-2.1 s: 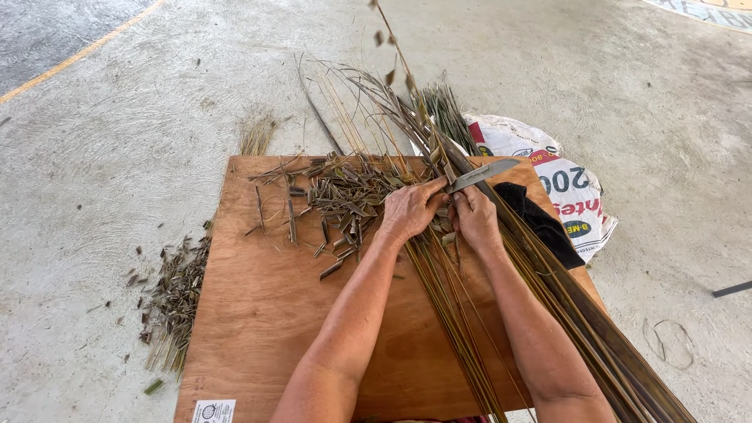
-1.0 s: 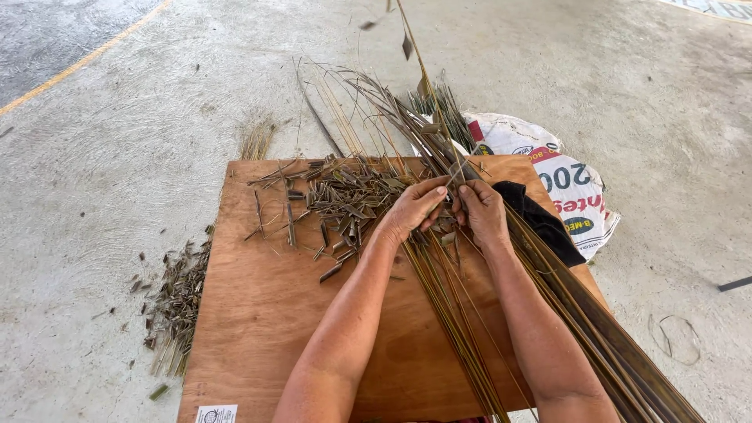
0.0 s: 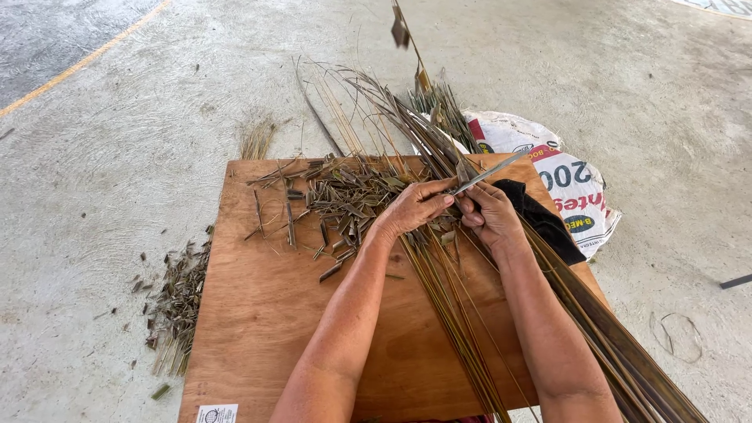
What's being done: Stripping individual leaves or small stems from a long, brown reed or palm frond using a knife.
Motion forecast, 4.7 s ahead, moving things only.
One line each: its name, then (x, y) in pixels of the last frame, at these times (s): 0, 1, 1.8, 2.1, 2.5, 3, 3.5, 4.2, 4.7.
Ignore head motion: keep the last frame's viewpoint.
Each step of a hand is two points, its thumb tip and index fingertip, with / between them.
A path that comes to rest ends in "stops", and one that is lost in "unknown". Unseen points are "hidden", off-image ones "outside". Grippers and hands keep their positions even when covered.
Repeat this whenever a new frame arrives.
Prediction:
steel-bladed knife: (474, 181) (470, 173) (472, 179) (469, 172) (464, 176) (471, 178) (429, 141) (448, 168) (470, 172)
palm rib with diamond-shaped leaf pieces: (425, 80) (428, 75) (422, 78) (399, 89) (407, 84) (403, 89) (373, 107) (396, 74) (413, 73)
left hand: (453, 199)/(459, 181) (452, 192)/(458, 178) (452, 196)/(453, 177) (450, 191)/(448, 187) (445, 194)/(451, 186) (446, 198)/(447, 184) (410, 175)/(412, 169) (438, 180)/(445, 172) (456, 191)/(462, 181)
right hand: (470, 182)/(462, 189) (464, 179)/(458, 186) (466, 185)/(461, 195) (450, 190)/(443, 198) (456, 186)/(450, 191) (454, 188)/(446, 195) (441, 199)/(433, 206) (458, 187)/(450, 196) (462, 183)/(453, 189)

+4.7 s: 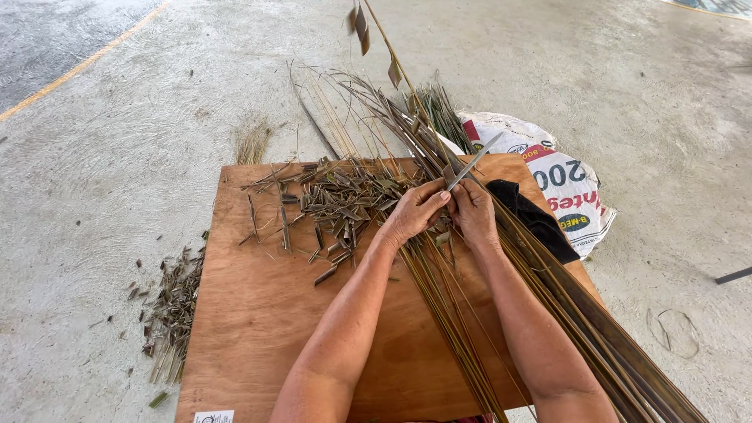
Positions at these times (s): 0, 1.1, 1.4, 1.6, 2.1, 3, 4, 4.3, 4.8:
steel-bladed knife: (462, 173) (462, 181) (461, 178) (459, 180) (462, 180) (459, 172) (431, 157) (438, 168) (440, 171)
palm rib with diamond-shaped leaf pieces: (403, 76) (393, 78) (400, 81) (394, 84) (392, 83) (381, 84) (371, 113) (372, 94) (377, 78)
left hand: (449, 192)/(455, 182) (445, 199)/(450, 185) (443, 196)/(443, 181) (443, 196)/(442, 184) (445, 197)/(443, 183) (443, 193)/(433, 179) (415, 182)/(415, 180) (429, 182)/(435, 177) (430, 184)/(435, 176)
right hand: (455, 184)/(446, 190) (459, 183)/(456, 200) (455, 186)/(452, 203) (449, 188)/(440, 195) (453, 192)/(449, 195) (456, 195)/(458, 200) (439, 200)/(434, 210) (446, 196)/(440, 201) (450, 190)/(444, 196)

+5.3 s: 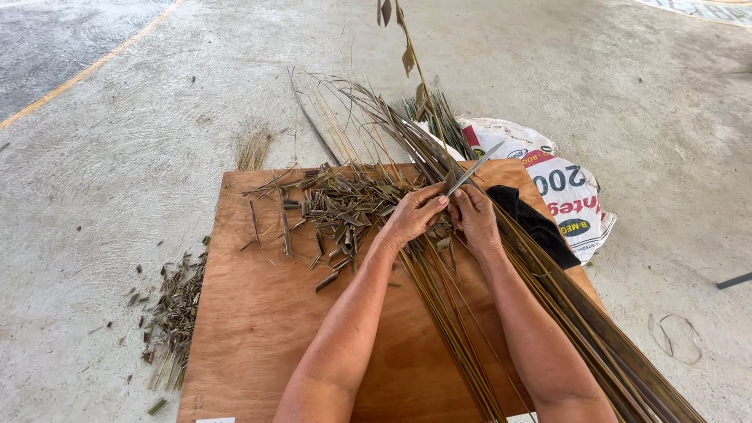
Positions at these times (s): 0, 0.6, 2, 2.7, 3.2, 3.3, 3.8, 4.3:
palm rib with diamond-shaped leaf pieces: (423, 85) (415, 84) (385, 89) (354, 113) (403, 90) (388, 86) (401, 84) (407, 84)
left hand: (447, 198)/(451, 183) (444, 205)/(451, 192) (448, 201)/(433, 182) (445, 200)/(440, 199) (450, 200)/(445, 187) stops
right hand: (456, 190)/(448, 198) (462, 191)/(459, 205) (455, 201)/(456, 195) (453, 206)/(455, 199) (458, 194)/(446, 205) (457, 195)/(452, 209) (462, 192)/(466, 208) (458, 195)/(458, 196)

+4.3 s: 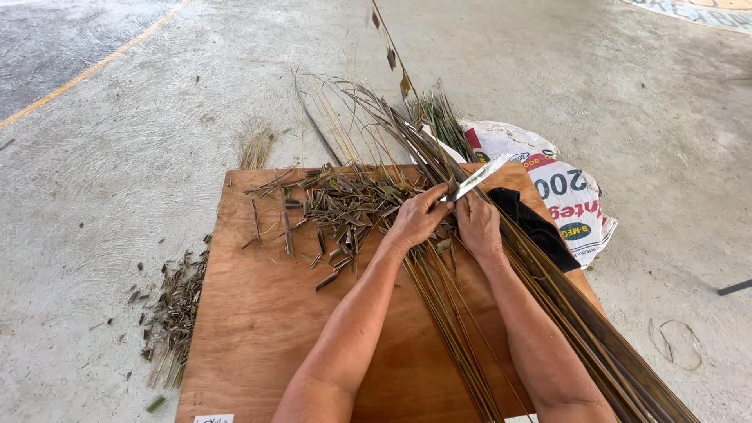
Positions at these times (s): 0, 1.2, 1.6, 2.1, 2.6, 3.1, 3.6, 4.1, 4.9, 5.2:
steel-bladed knife: (469, 184) (463, 182) (435, 168) (459, 186) (464, 183) (434, 164) (426, 164) (425, 163) (455, 177) (435, 168)
palm rib with diamond-shaped leaf pieces: (410, 86) (397, 118) (373, 107) (385, 92) (398, 85) (366, 98) (358, 88) (336, 102) (345, 105) (350, 93)
left hand: (450, 206)/(451, 188) (449, 202)/(446, 195) (427, 190)/(429, 189) (446, 204)/(448, 191) (449, 204)/(447, 192) (426, 182)/(429, 179) (416, 176)/(434, 171) (412, 170)/(429, 169) (437, 189)/(432, 181) (422, 180)/(432, 182)
right hand: (461, 197)/(461, 198) (455, 199)/(454, 196) (443, 201)/(438, 204) (461, 191)/(457, 208) (454, 196)/(447, 204) (449, 201)/(452, 216) (448, 200)/(439, 208) (448, 197)/(442, 199) (452, 196)/(446, 202) (456, 200)/(453, 214)

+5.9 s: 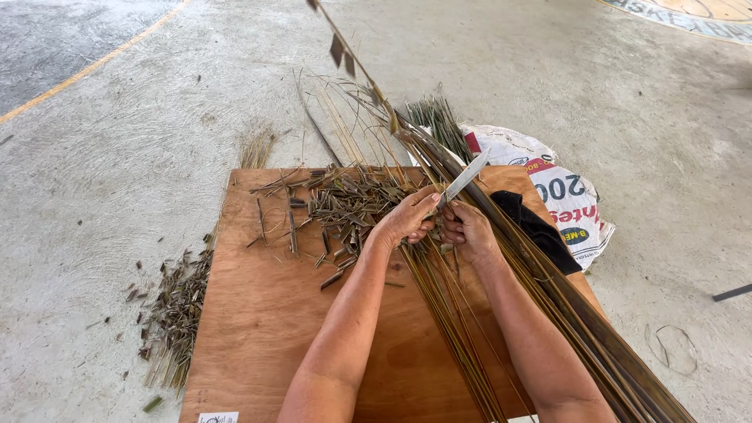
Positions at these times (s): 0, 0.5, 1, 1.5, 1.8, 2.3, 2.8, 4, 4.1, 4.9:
steel-bladed knife: (454, 188) (454, 180) (468, 196) (455, 185) (434, 172) (443, 184) (456, 191) stops
palm rib with diamond-shaped leaf pieces: (376, 90) (390, 91) (390, 141) (510, 82) (596, 117) (606, 139) (574, 108) (604, 149) (604, 150) (604, 174)
left hand: (437, 193)/(441, 186) (446, 195)/(436, 209) (459, 209)/(452, 213) (449, 200)/(440, 206) (427, 189)/(424, 183) (441, 206)/(435, 206) (445, 214)/(443, 210) (448, 204)/(444, 195) (447, 202)/(443, 194) (446, 202)/(437, 202)
right hand: (454, 200)/(452, 216) (449, 201)/(439, 205) (458, 203)/(448, 202) (454, 195)/(449, 194) (466, 189)/(466, 191) (480, 184)/(479, 184) (468, 187)/(465, 191) (480, 186)/(470, 193) (477, 188)/(468, 196) (479, 188)/(474, 188)

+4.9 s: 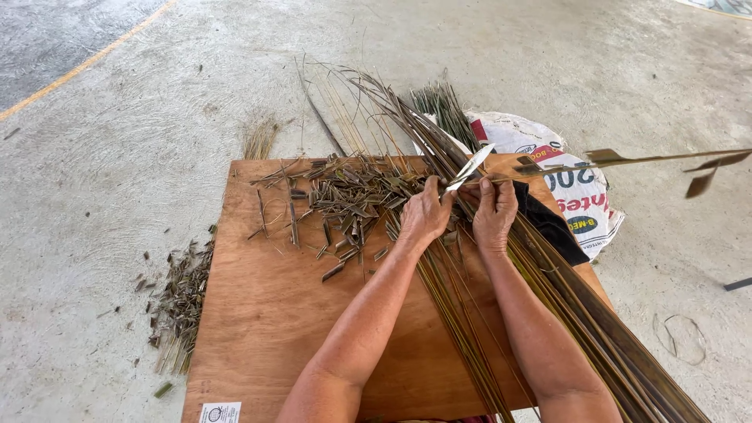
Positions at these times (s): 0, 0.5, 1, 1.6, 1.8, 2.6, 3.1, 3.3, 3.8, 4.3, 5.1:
steel-bladed knife: (461, 177) (438, 163) (460, 175) (458, 179) (474, 182) (426, 166) (452, 173) (446, 172) (399, 159) (439, 163) (463, 161)
palm rib with diamond-shaped leaf pieces: (617, 161) (613, 154) (620, 170) (617, 163) (617, 158) (612, 170) (607, 185) (602, 193) (609, 184) (510, 96) (412, 82)
left hand: (452, 192)/(443, 192) (432, 176)/(435, 185) (452, 188)/(444, 188) (440, 178)/(437, 177) (464, 193)/(458, 170) (420, 169)/(434, 179) (442, 188)/(440, 190) (437, 184)/(430, 194) (396, 166)/(411, 176) (430, 171)/(435, 168) (455, 179)/(454, 163)
right hand: (486, 177)/(481, 177) (484, 178)/(479, 180) (482, 179)/(479, 178) (484, 178)/(480, 177) (483, 180)/(478, 178) (464, 185)/(460, 187) (466, 184)/(462, 184) (462, 186)/(460, 185) (477, 178)/(471, 178) (463, 184)/(456, 176) (469, 185)/(463, 192)

